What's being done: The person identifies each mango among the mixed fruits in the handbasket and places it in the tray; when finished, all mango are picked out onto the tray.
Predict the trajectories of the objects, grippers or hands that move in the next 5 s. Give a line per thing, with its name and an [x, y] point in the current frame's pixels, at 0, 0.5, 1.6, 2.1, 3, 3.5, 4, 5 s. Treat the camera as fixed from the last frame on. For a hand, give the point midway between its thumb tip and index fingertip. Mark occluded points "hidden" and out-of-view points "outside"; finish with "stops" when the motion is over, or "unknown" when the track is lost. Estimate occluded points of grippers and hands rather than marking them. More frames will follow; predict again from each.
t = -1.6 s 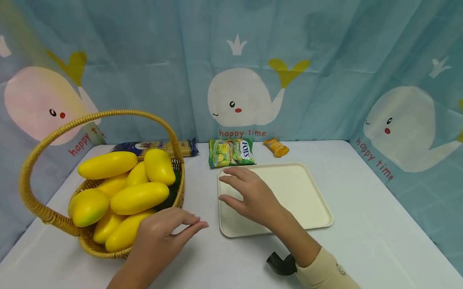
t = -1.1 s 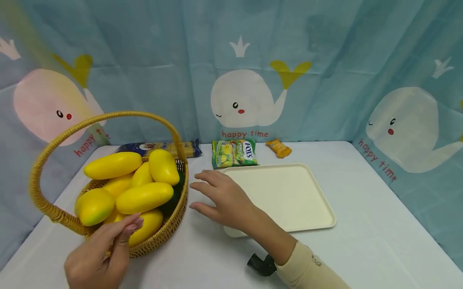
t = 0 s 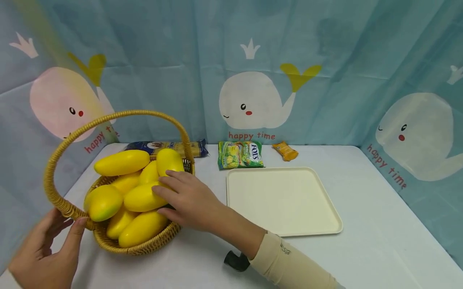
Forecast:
yellow mango: [150, 197] [150, 198] [151, 197] [151, 197] [170, 180] [180, 178] [189, 175] [233, 163]
left hand: [63, 212] [77, 219] [86, 219] stops
right hand: [149, 203] [140, 200] [136, 202] [141, 200] [167, 180] [179, 178] [191, 174] [234, 156]

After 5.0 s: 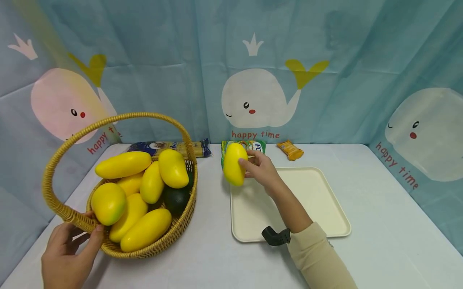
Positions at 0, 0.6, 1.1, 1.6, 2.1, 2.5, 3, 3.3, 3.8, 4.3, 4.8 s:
yellow mango: [236, 165] [240, 173] stops
right hand: [237, 156] [241, 164] [241, 164] [239, 168] [238, 161] [218, 163] [169, 170] [159, 165] [169, 159] [166, 165] [166, 166]

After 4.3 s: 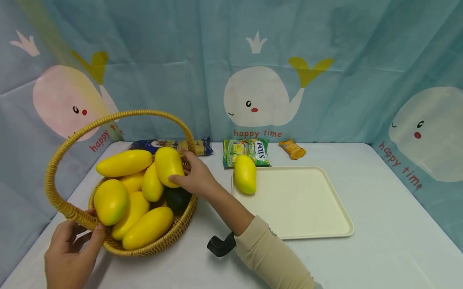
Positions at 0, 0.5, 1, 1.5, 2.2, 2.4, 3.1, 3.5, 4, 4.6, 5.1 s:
yellow mango: [169, 167] [169, 167] [170, 170] [176, 172] [188, 174] [195, 175] [225, 170] [246, 159] [265, 165] [266, 173] [265, 175]
right hand: [168, 163] [168, 164] [169, 166] [176, 169] [189, 172] [196, 172] [227, 168] [249, 157] [266, 161] [266, 169] [265, 170]

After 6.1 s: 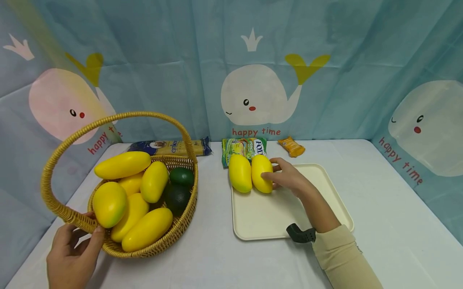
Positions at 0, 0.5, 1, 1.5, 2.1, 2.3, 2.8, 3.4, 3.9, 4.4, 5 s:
right hand: [262, 169] [264, 166] [261, 167] [260, 166] [263, 164] [264, 162] [250, 157] [169, 186] [96, 197] [95, 194] [101, 202]

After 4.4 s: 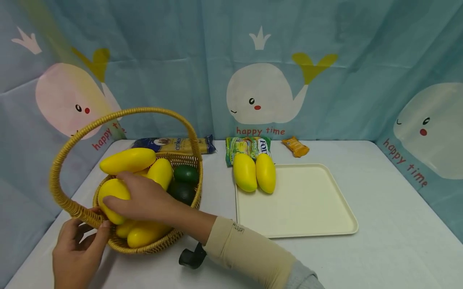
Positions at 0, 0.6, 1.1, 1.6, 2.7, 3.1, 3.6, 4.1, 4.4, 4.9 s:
yellow mango: [115, 201] [112, 205] [107, 206] [107, 208] [155, 185] [172, 184] [196, 176] [223, 169] [232, 168] [253, 166]
right hand: [102, 190] [107, 197] [107, 202] [104, 200] [159, 181] [175, 178] [199, 171] [227, 164] [237, 163] [257, 161]

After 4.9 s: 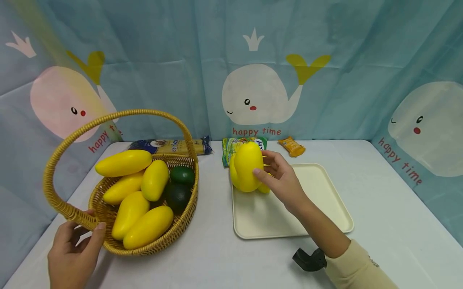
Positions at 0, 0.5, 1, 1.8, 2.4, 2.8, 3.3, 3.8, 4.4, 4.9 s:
yellow mango: [249, 166] [272, 160] [286, 160] [283, 171] [284, 170] [285, 169] [283, 170] stops
right hand: [252, 161] [276, 154] [290, 153] [286, 164] [287, 162] [289, 163] [285, 164] [289, 162] [261, 157] [181, 160]

